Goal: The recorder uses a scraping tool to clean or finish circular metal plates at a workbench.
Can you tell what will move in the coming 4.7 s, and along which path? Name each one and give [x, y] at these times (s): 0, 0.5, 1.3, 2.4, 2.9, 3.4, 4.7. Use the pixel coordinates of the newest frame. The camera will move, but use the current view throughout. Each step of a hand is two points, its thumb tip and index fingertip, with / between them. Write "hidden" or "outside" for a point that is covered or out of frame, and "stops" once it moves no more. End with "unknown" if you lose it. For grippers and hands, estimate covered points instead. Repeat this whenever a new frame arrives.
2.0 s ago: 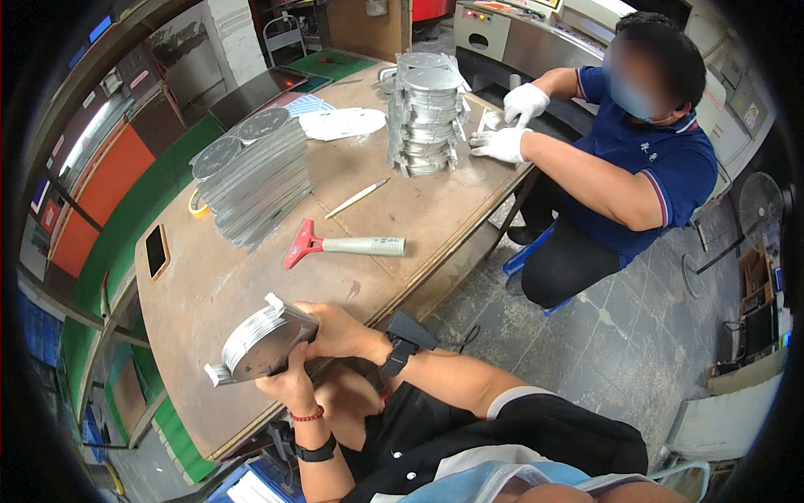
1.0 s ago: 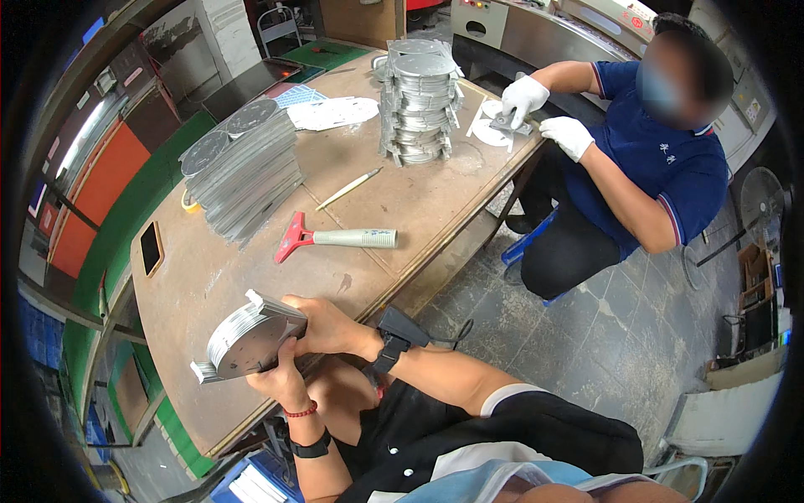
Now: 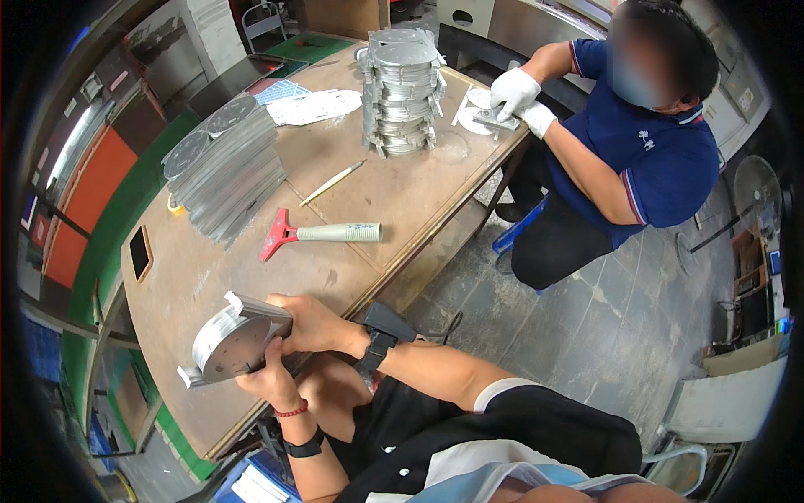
bundle of double-disc metal plates: [236, 342] [237, 341] [240, 335] [248, 319] [244, 321] [241, 316] [232, 355]
left hand: [268, 340]/[256, 334] [272, 340]/[251, 335] [274, 334]/[256, 330] [278, 329]/[257, 325] [276, 329]/[257, 326] [277, 328]/[255, 325] [264, 366]/[255, 355]
right hand: [272, 351]/[267, 317] [458, 299]/[467, 271] [462, 289]/[462, 283] [287, 343]/[283, 286] [287, 342]/[282, 291] [286, 340]/[281, 290] [282, 380]/[293, 340]

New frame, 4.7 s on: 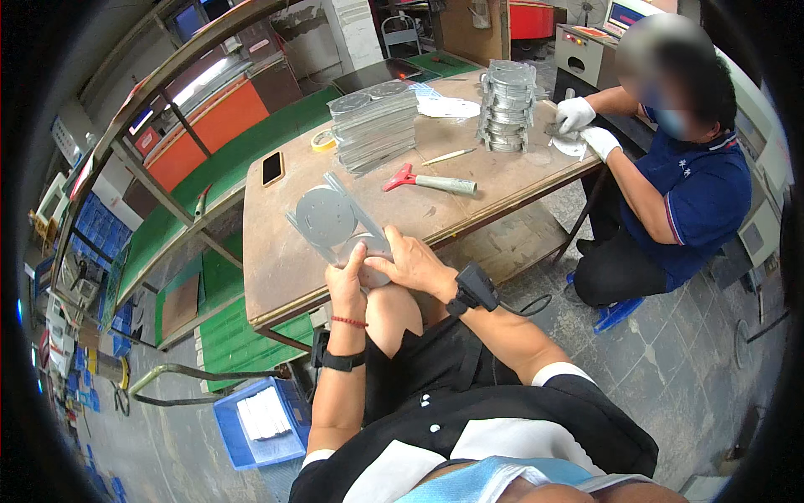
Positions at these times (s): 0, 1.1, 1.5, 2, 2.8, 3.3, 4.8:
bundle of double-disc metal plates: [342, 233] [328, 348] [323, 349] [285, 436] [234, 438] [238, 424] hidden
left hand: [362, 248]/[358, 242] [303, 361]/[314, 346] [306, 356]/[314, 342] [284, 442]/[280, 438] [241, 452]/[237, 450] [243, 436]/[242, 432] [252, 420]/[259, 434]
right hand: [370, 264]/[391, 242] [359, 362]/[358, 345] [353, 361]/[350, 349] [320, 291]/[322, 286] [290, 300]/[292, 291] [328, 261]/[324, 242] [313, 293]/[317, 270]

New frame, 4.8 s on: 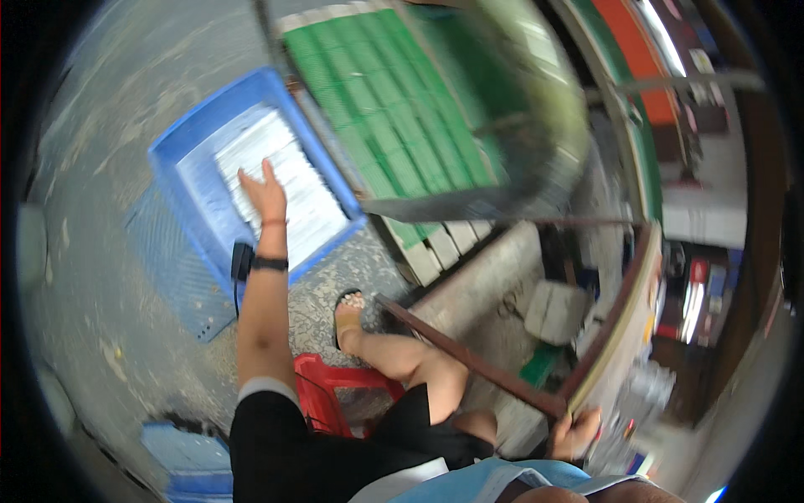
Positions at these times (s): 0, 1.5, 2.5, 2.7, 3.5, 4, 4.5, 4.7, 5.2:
red scraper with grey handle: [596, 440] [596, 440] [599, 434] [590, 464] [589, 468] [637, 374] [601, 406] [643, 337] [623, 346]
left hand: [266, 165]/[238, 173] outside [593, 335]/[581, 314] [592, 321]/[579, 301] [585, 324]/[568, 309] [582, 326]/[563, 311] [561, 337]/[558, 315] [546, 367]/[545, 339] [523, 387]/[522, 364]

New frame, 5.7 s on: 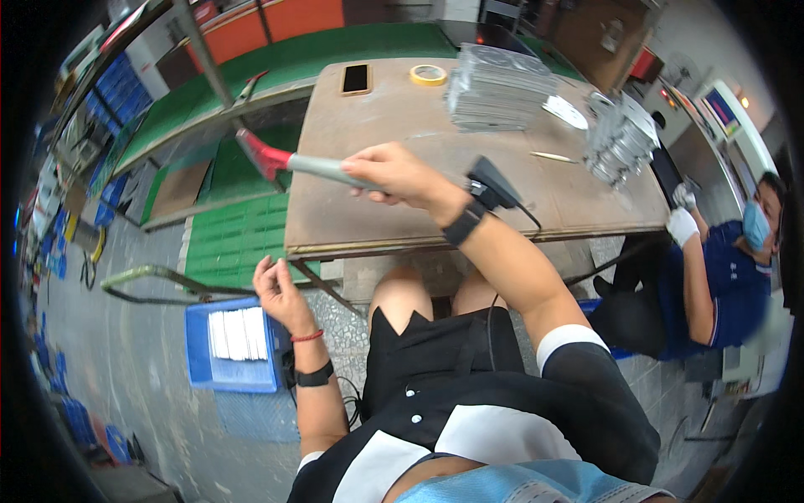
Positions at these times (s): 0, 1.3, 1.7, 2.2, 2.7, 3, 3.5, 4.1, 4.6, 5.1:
red scraper with grey handle: [312, 166] [559, 175] [560, 174] [558, 178] [498, 220] [484, 191] [487, 198] [475, 173] [456, 187] [453, 168]
single double-disc metal plate: [505, 60] [527, 23] [486, 7] [425, 179] [447, 204] stops
left hand: [280, 267]/[281, 266] [492, 26]/outside [447, 29]/outside [435, 218]/[392, 178] [466, 272]/[461, 231] [459, 263]/[460, 227] [462, 258]/[460, 228] [454, 259]/[461, 229] [464, 256]/[462, 229] [463, 256]/[460, 229]
right hand: [348, 176]/[350, 188] [569, 207]/[573, 200] [571, 200]/[574, 196] [567, 208]/[572, 199] [518, 260]/[524, 233] [506, 224]/[509, 204] [517, 230]/[514, 206] [511, 198]/[503, 178] [482, 223]/[484, 203] [469, 198]/[472, 181]

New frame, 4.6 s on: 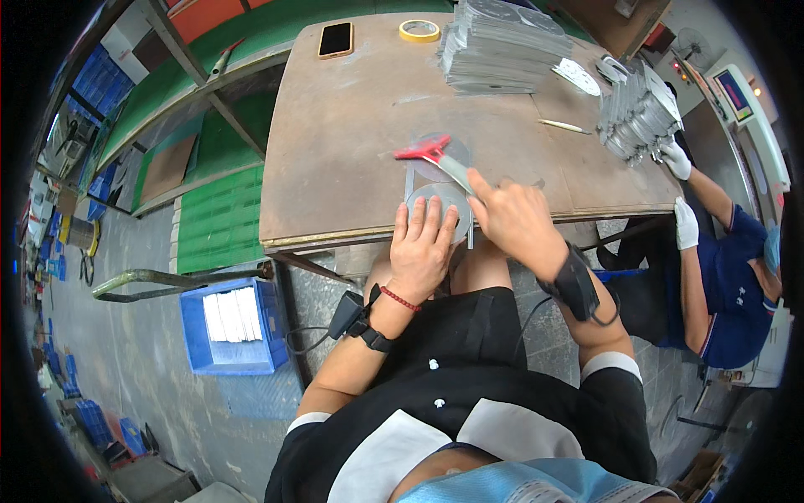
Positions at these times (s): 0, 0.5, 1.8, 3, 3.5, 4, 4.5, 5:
red scraper with grey handle: [447, 165] [444, 140] [515, 174] [471, 169] [467, 189] [468, 186] [447, 146] [484, 176]
single double-disc metal plate: [438, 184] [439, 185] [407, 176] [409, 177] [407, 177] stops
left hand: [457, 241]/[455, 211] [456, 241]/[453, 211] [411, 232]/[378, 170] [402, 213]/[380, 171] [402, 212]/[378, 169] unknown
right hand: [477, 207]/[481, 183] [462, 175]/[466, 155] [569, 196]/[553, 171] [523, 198]/[505, 173] [507, 231]/[503, 197] [501, 229]/[501, 196] [461, 191]/[468, 164] [516, 217]/[516, 188]

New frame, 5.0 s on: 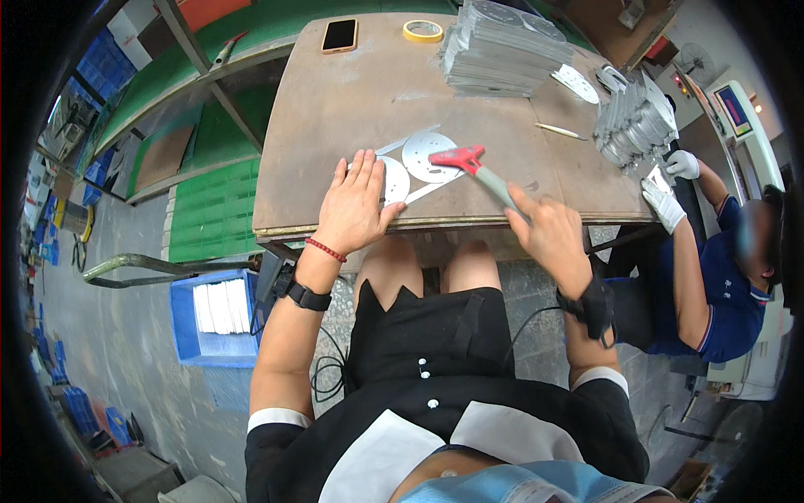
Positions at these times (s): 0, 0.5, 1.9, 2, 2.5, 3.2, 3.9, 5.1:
red scraper with grey handle: [485, 176] [512, 138] [500, 141] [504, 141] [510, 141] [510, 141] [499, 137] [505, 199]
left hand: [397, 207]/[377, 163] [389, 210]/[375, 166] [190, 157]/[229, 167] [198, 163]/[234, 175] [199, 176]/[230, 184] [203, 176]/[227, 184] [285, 153]/[272, 137] [440, 236]/[433, 201]
right hand: [514, 218]/[516, 189] [526, 181]/[532, 162] [511, 181]/[521, 163] [513, 180]/[522, 163] [516, 180]/[525, 163] [515, 180]/[524, 163] [514, 180]/[522, 165] [533, 235]/[541, 209]

